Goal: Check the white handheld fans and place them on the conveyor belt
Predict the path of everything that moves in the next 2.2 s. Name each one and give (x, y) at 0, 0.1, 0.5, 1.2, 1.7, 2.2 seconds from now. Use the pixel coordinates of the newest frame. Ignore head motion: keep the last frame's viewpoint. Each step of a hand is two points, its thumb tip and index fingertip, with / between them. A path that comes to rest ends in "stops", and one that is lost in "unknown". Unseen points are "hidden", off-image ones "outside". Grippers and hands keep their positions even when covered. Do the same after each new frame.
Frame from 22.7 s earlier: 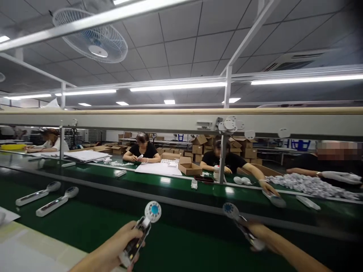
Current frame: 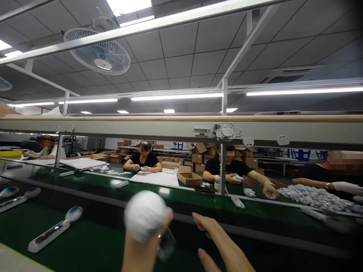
white handheld fan: (150, 224) (119, 231) (137, 237) (152, 242) (138, 249) (126, 254)
white handheld fan: hidden hidden hidden (257, 254) (215, 224) (221, 234)
left hand: (162, 208)/(164, 213) (149, 203)/(155, 206) unknown

